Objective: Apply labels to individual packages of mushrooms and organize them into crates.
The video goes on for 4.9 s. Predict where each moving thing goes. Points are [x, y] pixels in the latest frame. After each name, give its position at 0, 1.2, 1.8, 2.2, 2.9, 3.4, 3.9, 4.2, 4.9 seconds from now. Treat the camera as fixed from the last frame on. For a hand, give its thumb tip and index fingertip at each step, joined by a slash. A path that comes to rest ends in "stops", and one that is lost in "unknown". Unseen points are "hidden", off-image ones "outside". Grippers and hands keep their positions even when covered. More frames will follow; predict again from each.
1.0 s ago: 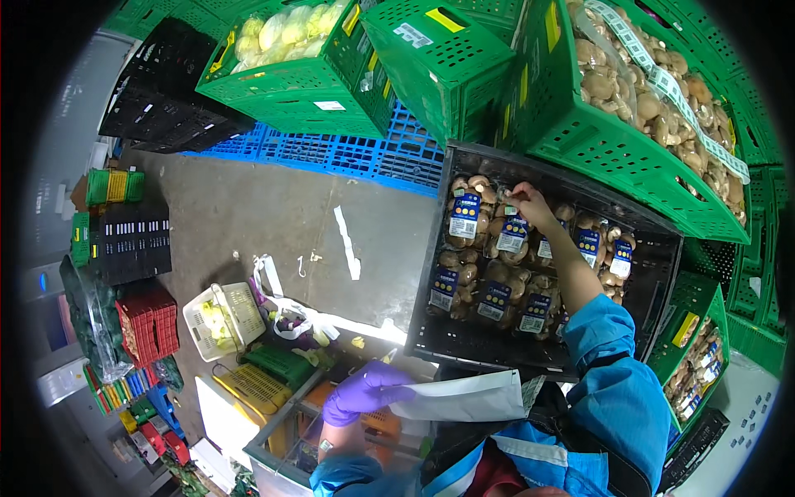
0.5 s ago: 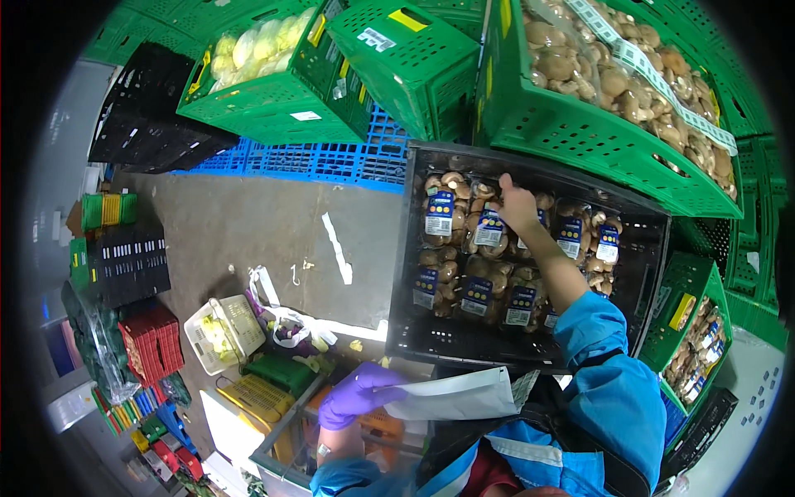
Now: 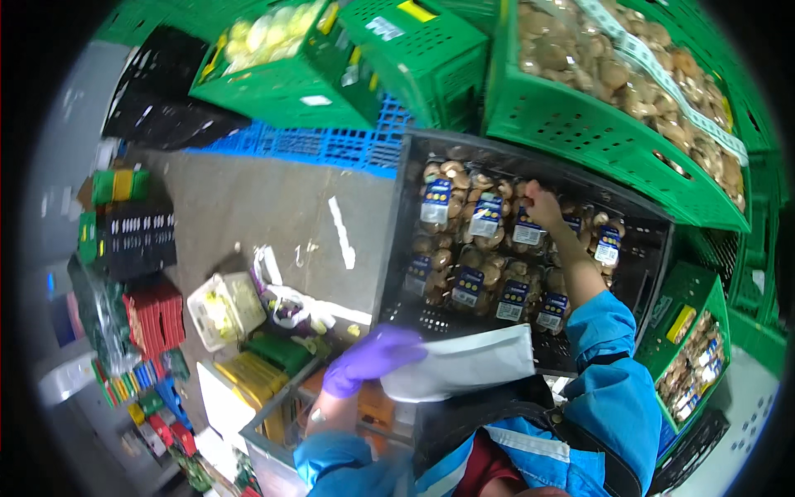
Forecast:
sheet of green labels: [460, 364] [527, 383] [537, 395] [536, 389] [561, 409] [574, 398] [560, 386] [564, 384] [528, 331]
small green sticker: hidden [440, 396] [440, 396] [440, 396] [540, 256] [600, 217] hidden hidden hidden
left hand: [421, 357]/[420, 352] [548, 370]/[545, 357] [563, 390]/[562, 381] [570, 392]/[569, 383] [576, 405]/[575, 397] [563, 393]/[555, 388] [544, 380]/[536, 375] [491, 415]/[494, 403] [436, 335]/[401, 301]
right hand: [527, 200]/[530, 192] [520, 334]/[518, 331] [562, 216]/[558, 211] [524, 299]/[508, 284] [547, 252]/[544, 247] [600, 219]/[600, 214] [611, 237]/[611, 220] [653, 283]/[635, 292] [595, 328]/[582, 298]

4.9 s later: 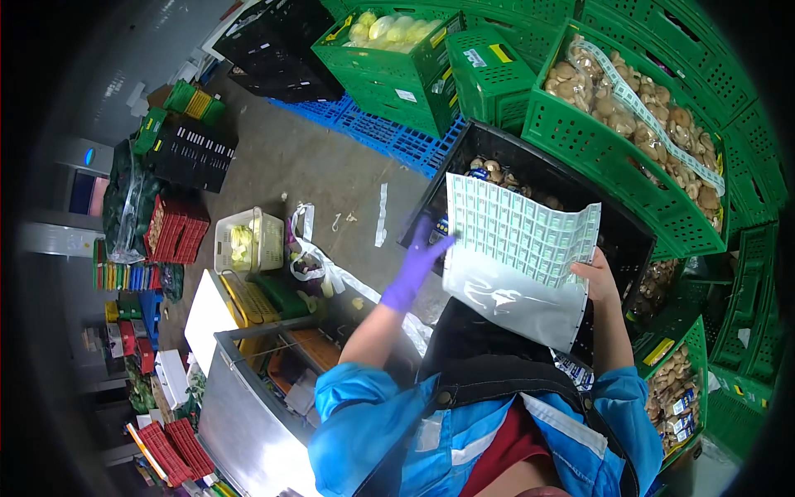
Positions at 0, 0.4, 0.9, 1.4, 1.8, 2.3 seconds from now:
sheet of green labels: [518, 258] [494, 247] [464, 255] [466, 277] [472, 288] [473, 298]
left hand: [450, 239]/[432, 218] [454, 224]/[448, 205] [388, 240]/[373, 220] [398, 276]/[395, 256] [435, 252]/[439, 243] [444, 238]/[433, 251]
right hand: [571, 269]/[562, 244] [556, 261]/[581, 225] [522, 255]/[544, 218] [533, 283]/[531, 264] [475, 289]/[475, 248] [484, 288]/[479, 254]

